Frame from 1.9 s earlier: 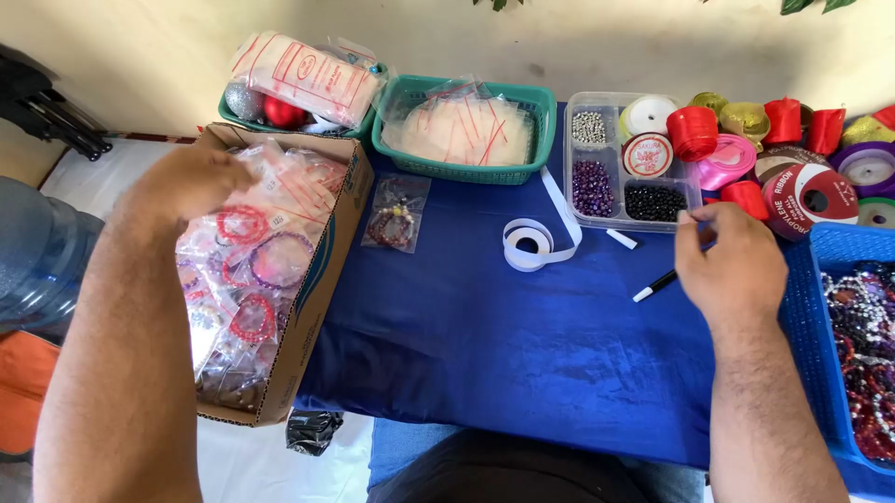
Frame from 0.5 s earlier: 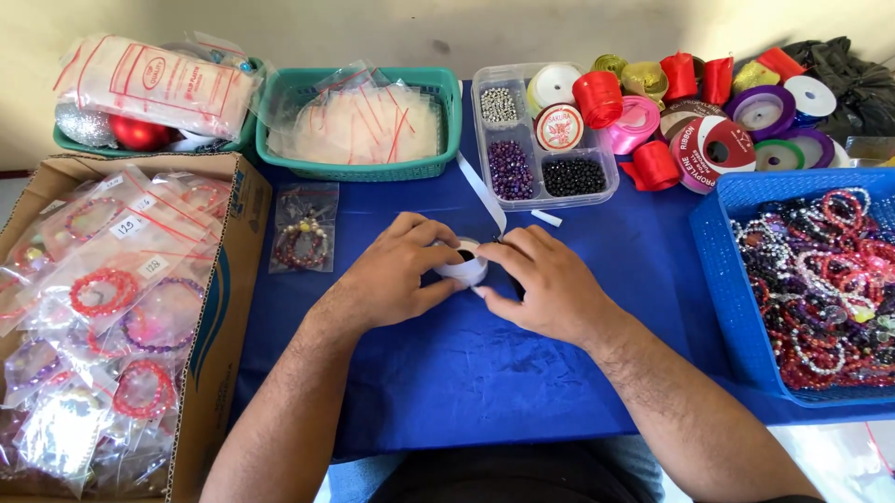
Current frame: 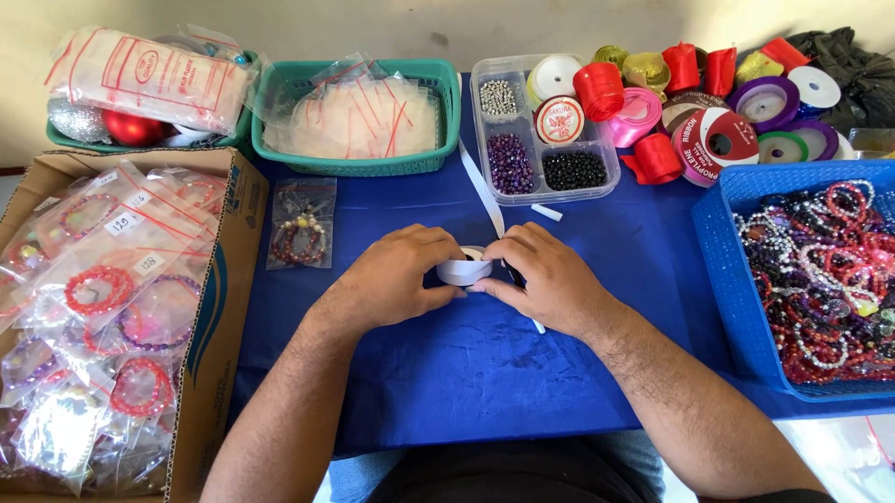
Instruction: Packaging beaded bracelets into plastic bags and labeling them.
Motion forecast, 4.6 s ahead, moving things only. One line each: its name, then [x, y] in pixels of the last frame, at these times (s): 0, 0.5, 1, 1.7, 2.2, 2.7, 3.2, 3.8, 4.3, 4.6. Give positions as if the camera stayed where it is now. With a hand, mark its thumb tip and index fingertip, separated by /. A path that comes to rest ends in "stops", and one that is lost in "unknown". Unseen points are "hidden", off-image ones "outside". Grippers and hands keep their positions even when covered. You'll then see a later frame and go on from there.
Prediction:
white label tape roll: [464, 265] [466, 260] [466, 257] [472, 249] stops
black marker with white end: [527, 307] [527, 307] [524, 296] [519, 277] [565, 288] [550, 290] [551, 291] [557, 289] [564, 285] [566, 287]
left hand: [457, 301]/[460, 267] [449, 276]/[458, 252] [454, 276]/[463, 244] [459, 270]/[472, 235] [466, 273]/[476, 240] stops
right hand: [481, 291]/[490, 258] [487, 282]/[498, 258] [487, 275]/[492, 251] [519, 258]/[534, 216] [511, 275]/[515, 260] [503, 277]/[508, 260] [502, 278]/[507, 264] [508, 272]/[514, 260] [514, 269]/[518, 259] [516, 270]/[523, 261]

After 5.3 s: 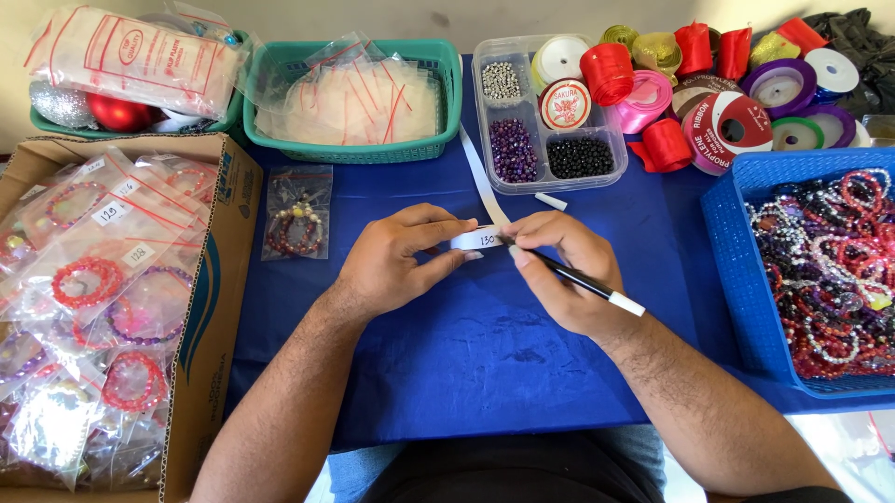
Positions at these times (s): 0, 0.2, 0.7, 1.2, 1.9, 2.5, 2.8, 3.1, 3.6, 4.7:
white label tape roll: [474, 239] [468, 225] [424, 185] [451, 203] [476, 230] [472, 228] [467, 221] [442, 198] [451, 199] [452, 200]
black marker with white end: [573, 277] [586, 253] [591, 231] [590, 223] [589, 206] stops
bagged dark beaded bracelet: [296, 214] [296, 214] [296, 214] [296, 214] [296, 214] [296, 214] [296, 214] [296, 214] [296, 214] [361, 197]
small white label numbered 130: [488, 240] [478, 226] [435, 180] [459, 200] [490, 231] [489, 232] [490, 237] [517, 209] [514, 205] [500, 212]
left hand: [466, 262]/[476, 223] [463, 252]/[468, 216] [432, 207]/[419, 176] [446, 219]/[439, 185] [464, 257]/[472, 222] [462, 254]/[469, 221] [459, 245]/[464, 212] [439, 218]/[437, 189] [457, 236]/[449, 205] [386, 221]/[355, 198]
right hand: [520, 255]/[525, 244] [550, 213]/[555, 194] [620, 223]/[627, 190] [544, 223]/[553, 200] [488, 245]/[500, 216] [494, 242]/[500, 231] [500, 243]/[508, 229] [518, 224]/[530, 209] [513, 227]/[528, 206] [501, 241]/[515, 220]

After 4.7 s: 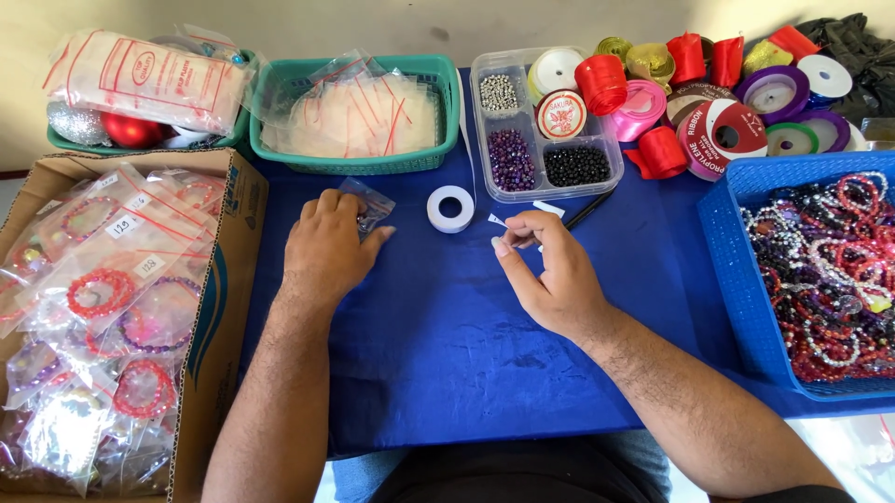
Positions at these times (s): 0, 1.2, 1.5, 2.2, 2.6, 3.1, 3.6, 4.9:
bagged dark beaded bracelet: [361, 208] [465, 288] [465, 287] [466, 288] [462, 293] [463, 292] [465, 293] [416, 238]
small white label numbered 130: [496, 221] [476, 260] [476, 259] [478, 259] [477, 261] [477, 260] [481, 263] hidden
left hand: [386, 231]/[356, 209] [461, 266]/[471, 273] [459, 261]/[469, 273] [462, 267]/[477, 268] [469, 275]/[471, 275] [468, 271]/[468, 276] [469, 272]/[471, 278] [415, 208]/[418, 214]
right hand: [498, 249]/[511, 229] [493, 259]/[489, 260] [492, 258]/[491, 257] [490, 260]/[494, 256] [486, 263]/[496, 257] [495, 254]/[492, 229] [494, 254]/[481, 261] [503, 245]/[489, 257]

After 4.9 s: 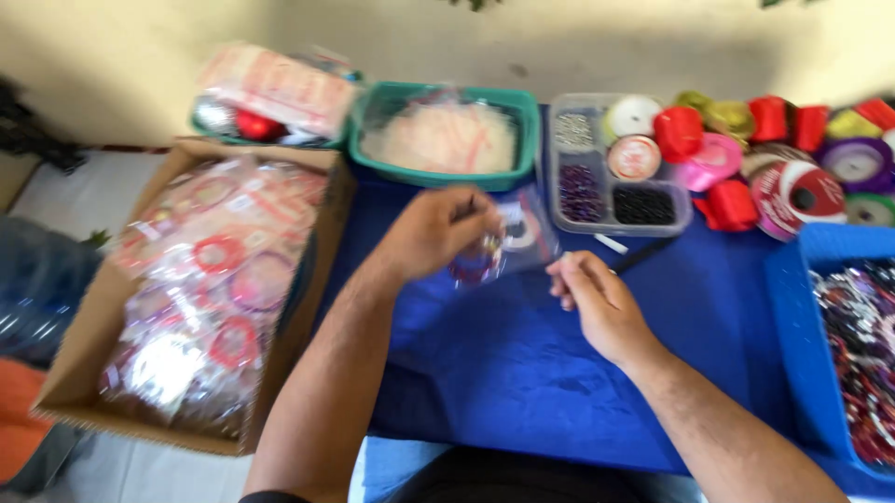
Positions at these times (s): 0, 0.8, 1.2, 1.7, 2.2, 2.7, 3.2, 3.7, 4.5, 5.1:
bagged dark beaded bracelet: [496, 243] [235, 232] [287, 216] [310, 218] stops
red beaded bracelet with pink charm: hidden hidden hidden hidden hidden hidden hidden outside outside [647, 289]
left hand: [496, 218]/[496, 224] [220, 202]/[223, 215] [287, 204]/[285, 192] [292, 277]/[263, 223] [350, 220]/[333, 155] [552, 296]/[529, 295] [542, 299]/[526, 295] [542, 302]/[526, 297] [546, 304]/[529, 298] [547, 296]/[550, 279]
right hand: [569, 266]/[552, 276] [574, 262]/[552, 278] [569, 266]/[550, 281] [564, 270]/[548, 284] [558, 272]/[545, 286] [619, 266]/[622, 275] outside outside outside [669, 282]/[655, 270]

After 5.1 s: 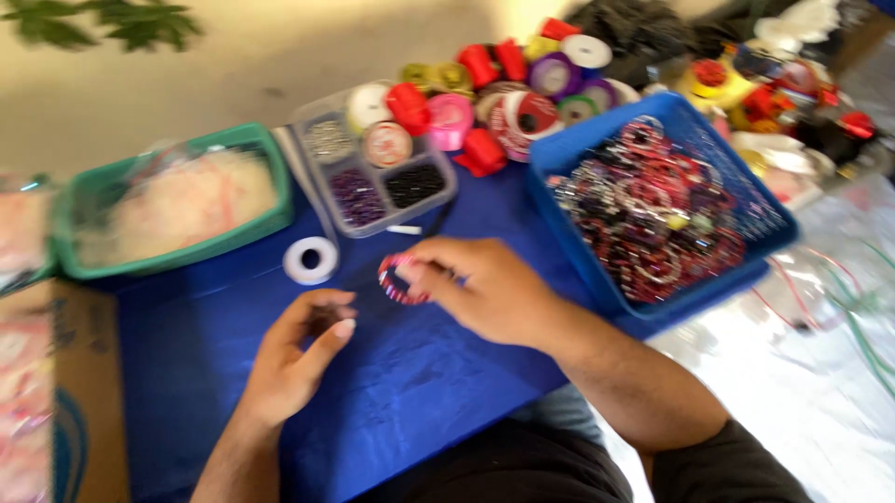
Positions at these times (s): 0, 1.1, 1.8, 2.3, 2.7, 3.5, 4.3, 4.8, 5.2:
red beaded bracelet with pink charm: [404, 278] [344, 334] [340, 323] [356, 291] [356, 287] [351, 287] [345, 298] [339, 296] [337, 299]
small clear zip bag: hidden hidden [208, 270] [320, 327] [321, 318] [333, 316] [332, 344] stops
left hand: [344, 322]/[343, 301] [244, 206]/[202, 202] [208, 247]/[186, 278] [311, 305]/[312, 299] [323, 325]/[312, 311] [324, 319]/[312, 269] [335, 323]/[319, 265] [337, 326]/[323, 267] [342, 328]/[327, 266]
right hand: [414, 264]/[405, 257] [344, 326]/[350, 317] [346, 319]/[346, 303] [367, 282]/[364, 276] [368, 279]/[367, 270] [368, 278]/[366, 264] [358, 301]/[359, 295] [359, 300]/[353, 293] [360, 308]/[357, 286]

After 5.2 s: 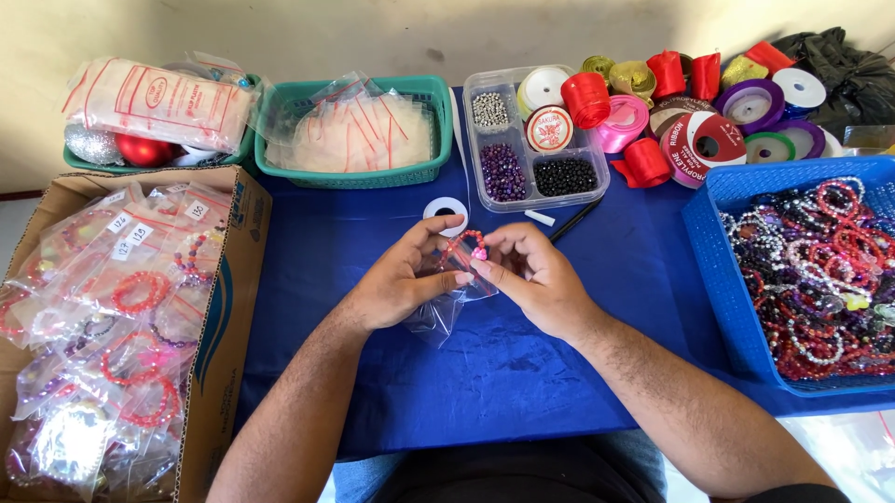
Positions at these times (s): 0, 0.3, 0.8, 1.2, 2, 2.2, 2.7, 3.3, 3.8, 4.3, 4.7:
red beaded bracelet with pink charm: [464, 253] [453, 270] [455, 283] [467, 294] [461, 284] [456, 306] [469, 310] [476, 315] [476, 322] [474, 324] [459, 312]
small clear zip bag: [445, 295] [439, 293] [460, 285] [470, 271] [459, 261] [460, 279] [470, 287] [476, 296] [475, 303] [474, 304] [460, 291]
left hand: [461, 281]/[461, 220] [456, 271]/[457, 218] [465, 287]/[474, 245] [469, 307]/[483, 271] [454, 267]/[460, 251] [448, 256]/[463, 254] [448, 253]/[466, 255] [457, 259]/[476, 257] [461, 269]/[468, 271] [459, 267]/[464, 272] [439, 259]/[440, 264]
right hand: [484, 268]/[487, 247] [477, 287]/[474, 269] [492, 261]/[483, 250] [510, 244]/[509, 216] [484, 271]/[481, 273] [485, 268]/[481, 262] [499, 251]/[498, 256] [491, 266]/[487, 268] [477, 276]/[477, 273] [479, 274]/[479, 276] [490, 261]/[491, 263]

